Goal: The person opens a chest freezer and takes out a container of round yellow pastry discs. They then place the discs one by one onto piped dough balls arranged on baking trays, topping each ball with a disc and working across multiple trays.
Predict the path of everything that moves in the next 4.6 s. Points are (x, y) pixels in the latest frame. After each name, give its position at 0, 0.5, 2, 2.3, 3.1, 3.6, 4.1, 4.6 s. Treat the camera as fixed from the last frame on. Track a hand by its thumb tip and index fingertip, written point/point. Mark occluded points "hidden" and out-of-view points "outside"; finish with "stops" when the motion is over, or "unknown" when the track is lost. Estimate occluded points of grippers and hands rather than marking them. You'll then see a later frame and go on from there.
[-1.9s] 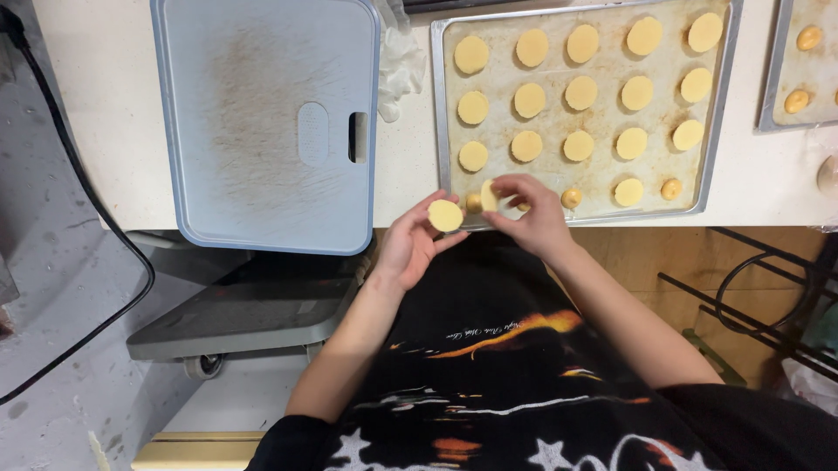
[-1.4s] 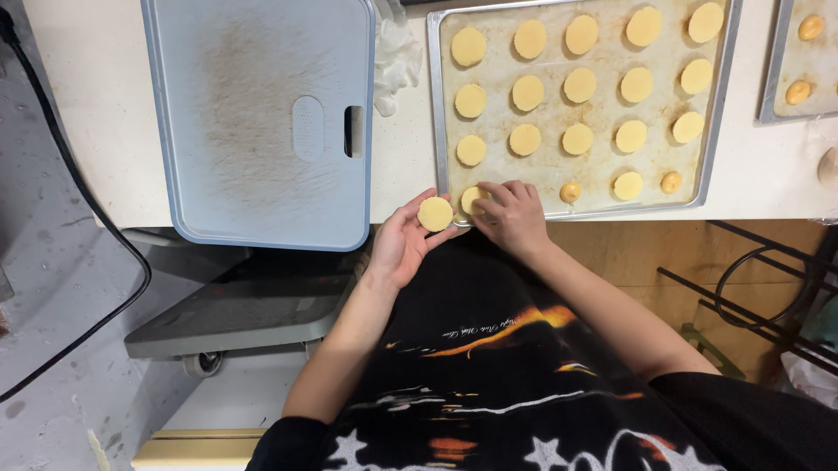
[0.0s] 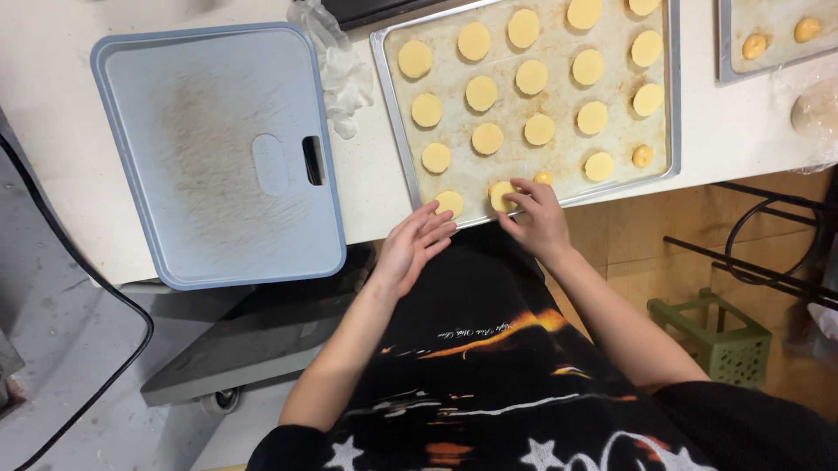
round yellow pastry disc: hidden hidden hidden hidden (695, 193) (575, 195) (538, 181) (538, 180)
round yellow pastry disc: hidden hidden hidden hidden hidden (495, 233) (473, 237) (468, 242)
round yellow pastry disc: hidden hidden hidden hidden (675, 197) (479, 243) (456, 248) (452, 250)
left hand: (419, 215)/(437, 203) (413, 215)/(433, 204) (629, 181)/(633, 174) (649, 179)/(651, 172) (660, 178)/(694, 164) (481, 225)/(492, 210) (456, 230)/(472, 218) (453, 234)/(468, 222)
right hand: (497, 211)/(504, 195) (491, 207)/(496, 193) (835, 98)/(821, 77) (820, 103)/(817, 99) (694, 220)/(687, 174) (567, 211)/(571, 173) (532, 194)/(540, 177) (530, 191)/(534, 176)

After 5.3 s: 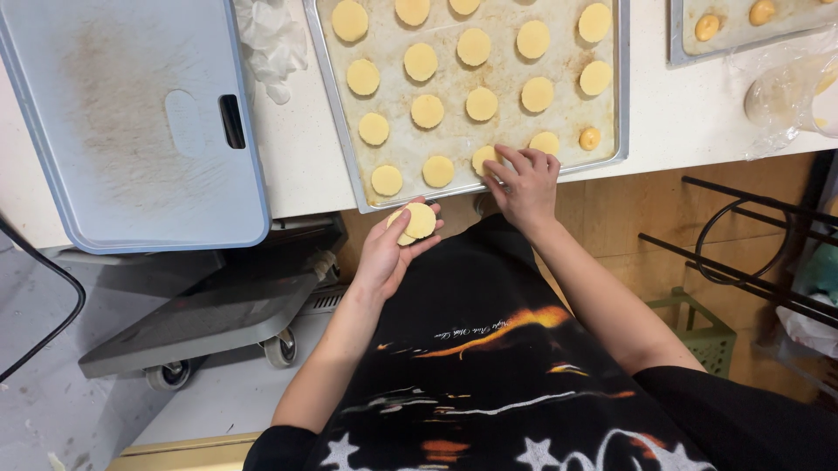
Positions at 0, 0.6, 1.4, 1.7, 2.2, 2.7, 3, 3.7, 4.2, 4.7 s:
round yellow pastry disc: (419, 220) (514, 193) outside outside outside outside outside stops
round yellow pastry disc: (403, 229) (480, 192) (595, 109) (617, 86) (624, 72) (619, 74) (624, 43) outside outside outside
left hand: (404, 209)/(424, 199) (502, 188)/(513, 174) (607, 99)/(617, 89) (627, 72)/(639, 65) (635, 51)/(646, 47) (629, 52)/(641, 48) (629, 25)/(641, 18) (653, 5)/(655, 8) (650, 8)/(657, 13) outside/(656, 2)
right hand: (483, 173)/(483, 155) (517, 216)/(523, 178) outside outside outside outside outside outside outside outside

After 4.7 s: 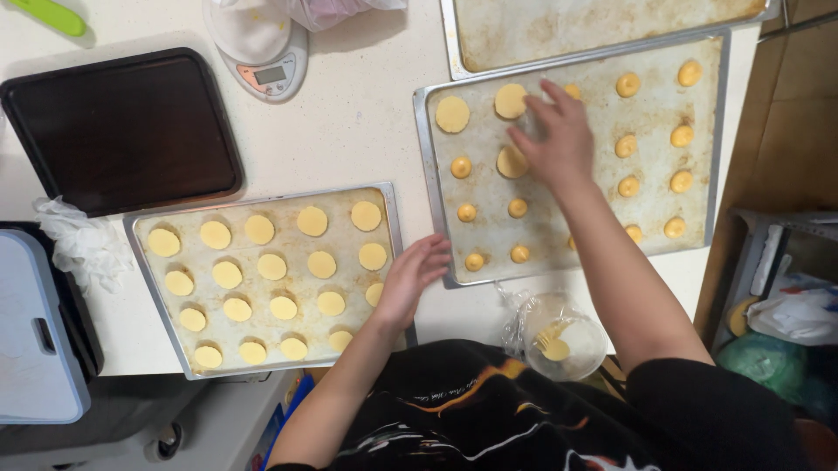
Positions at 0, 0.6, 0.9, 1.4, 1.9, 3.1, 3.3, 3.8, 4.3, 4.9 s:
round yellow pastry disc: hidden hidden hidden hidden hidden (548, 379) (542, 388) (610, 314) (573, 144) (552, 143)
round yellow pastry disc: hidden hidden hidden hidden hidden hidden hidden (544, 344) (560, 313) (569, 306)
round yellow pastry disc: hidden hidden hidden hidden hidden (532, 376) (525, 374) (528, 345) (543, 323) (551, 316)
metal baking tray with dough balls: (574, 162) (573, 166) (572, 180) (567, 204) (561, 209) stops
clear plastic container of pastry discs: (567, 343) (567, 343) (567, 343) (567, 343) (555, 352) (560, 373) stops
left hand: (429, 237)/(448, 227) (456, 244)/(438, 220) (458, 256)/(436, 228) (457, 280)/(435, 246) (526, 336)/(519, 311) (511, 360)/(552, 348) (509, 356)/(542, 345) (537, 343)/(546, 315) (552, 316)/(556, 292) (561, 308)/(564, 286)
right hand: (512, 121)/(527, 91) (703, 201)/(717, 197) (720, 225)/(741, 217) (688, 272)/(716, 255) (545, 345)/(536, 328) (556, 380)/(547, 354) (543, 412)/(548, 371) (593, 332)/(608, 293) (559, 164)/(574, 140) (542, 162)/(550, 140)

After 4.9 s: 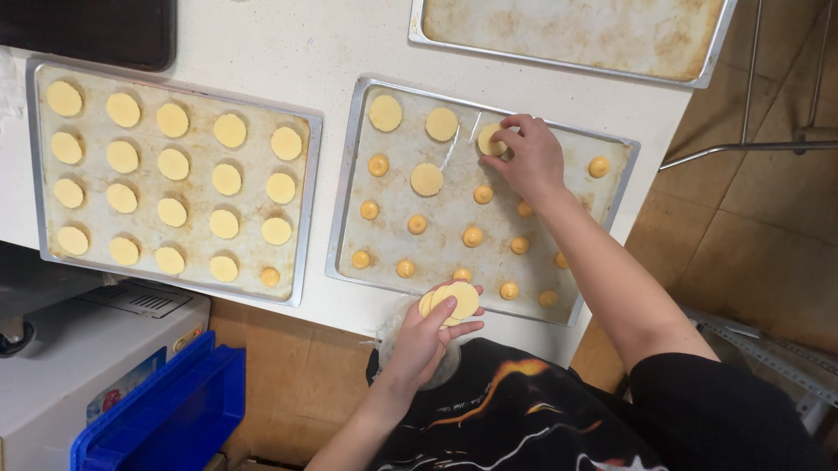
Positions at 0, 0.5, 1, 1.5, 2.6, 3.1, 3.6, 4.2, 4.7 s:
round yellow pastry disc: (460, 298) (456, 293) (484, 256) (552, 153) stops
round yellow pastry disc: hidden hidden hidden (471, 262) (515, 256) (595, 187) (605, 164) stops
round yellow pastry disc: (441, 305) (437, 299) (455, 264) (456, 268) (473, 258) (469, 255) (469, 261) (468, 262) (462, 255)
left hand: (451, 298)/(465, 282) (447, 294)/(461, 276) (466, 260)/(477, 243) (453, 260)/(474, 240) (488, 256)/(494, 237) (485, 251)/(492, 237) (485, 256)/(491, 243) (483, 256)/(494, 244) (477, 249)/(483, 234)
right hand: (479, 157)/(491, 137) (477, 160)/(491, 139) (486, 281)/(485, 238) (538, 167)/(551, 149) (505, 281)/(508, 240) (576, 199)/(596, 185) (586, 170)/(600, 157) (583, 171)/(596, 155) (493, 270)/(493, 237)

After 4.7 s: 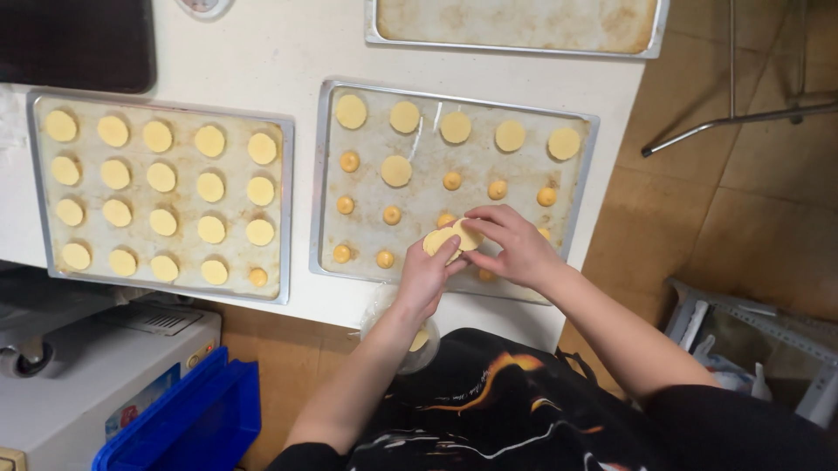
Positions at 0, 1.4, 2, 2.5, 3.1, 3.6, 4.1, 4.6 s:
round yellow pastry disc: (466, 234) (454, 180) stops
round yellow pastry disc: hidden (442, 240) (500, 196) stops
round yellow pastry disc: hidden hidden (436, 249) (438, 251) (465, 256) (532, 222) (551, 198) (550, 198)
round yellow pastry disc: (440, 243) (425, 250) (433, 251) (432, 251) (447, 254) (456, 255) stops
left hand: (452, 236)/(460, 222) (432, 245)/(445, 228) (421, 246)/(444, 228) (421, 246)/(440, 229) (450, 248)/(462, 233) (458, 250)/(470, 238) (449, 249)/(467, 240) (450, 252)/(473, 239)
right hand: (468, 255)/(465, 222) (449, 266)/(445, 228) (494, 210)/(502, 196) (493, 202)/(498, 189) (470, 276)/(470, 238) (519, 239)/(532, 222) (537, 206)/(546, 194) (528, 223)/(541, 199)

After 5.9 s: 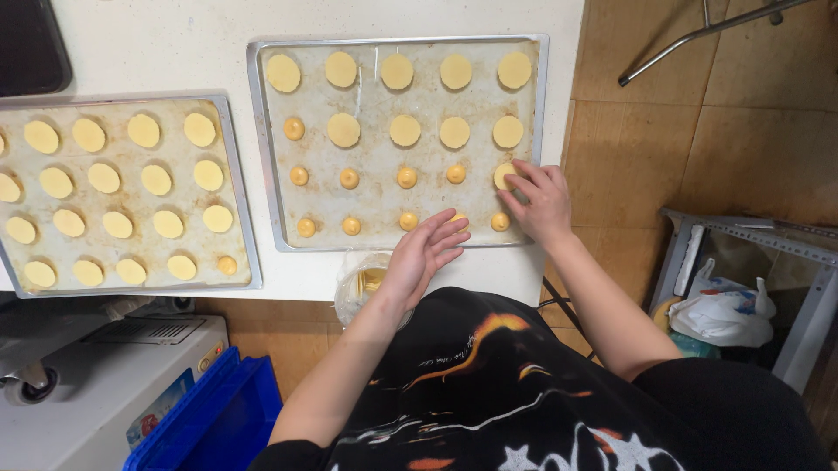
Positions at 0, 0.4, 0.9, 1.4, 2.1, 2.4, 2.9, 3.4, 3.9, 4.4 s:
round yellow pastry disc: hidden hidden hidden hidden hidden (378, 282) (379, 269) (346, 230) (292, 132) (301, 132)
small stack of yellow pastry discs: hidden hidden hidden hidden hidden (374, 296) (376, 272) (323, 246) (265, 219) (268, 215)
left hand: (429, 221)/(454, 212) (423, 223)/(449, 213) (306, 267)/(328, 244) (277, 315)/(298, 294) (278, 300)/(303, 284) (332, 278)/(363, 264) (354, 248)/(389, 239) (319, 241)/(340, 220) (261, 213)/(283, 196) (264, 209)/(287, 194)
right hand: (496, 187)/(502, 171) (494, 188)/(501, 171) (453, 261)/(452, 247) (385, 280)/(372, 267) (386, 270)/(385, 265) (385, 285)/(383, 277) (376, 307)/(368, 257) (340, 250)/(345, 207) (281, 141)/(287, 122) (292, 146)/(296, 126)

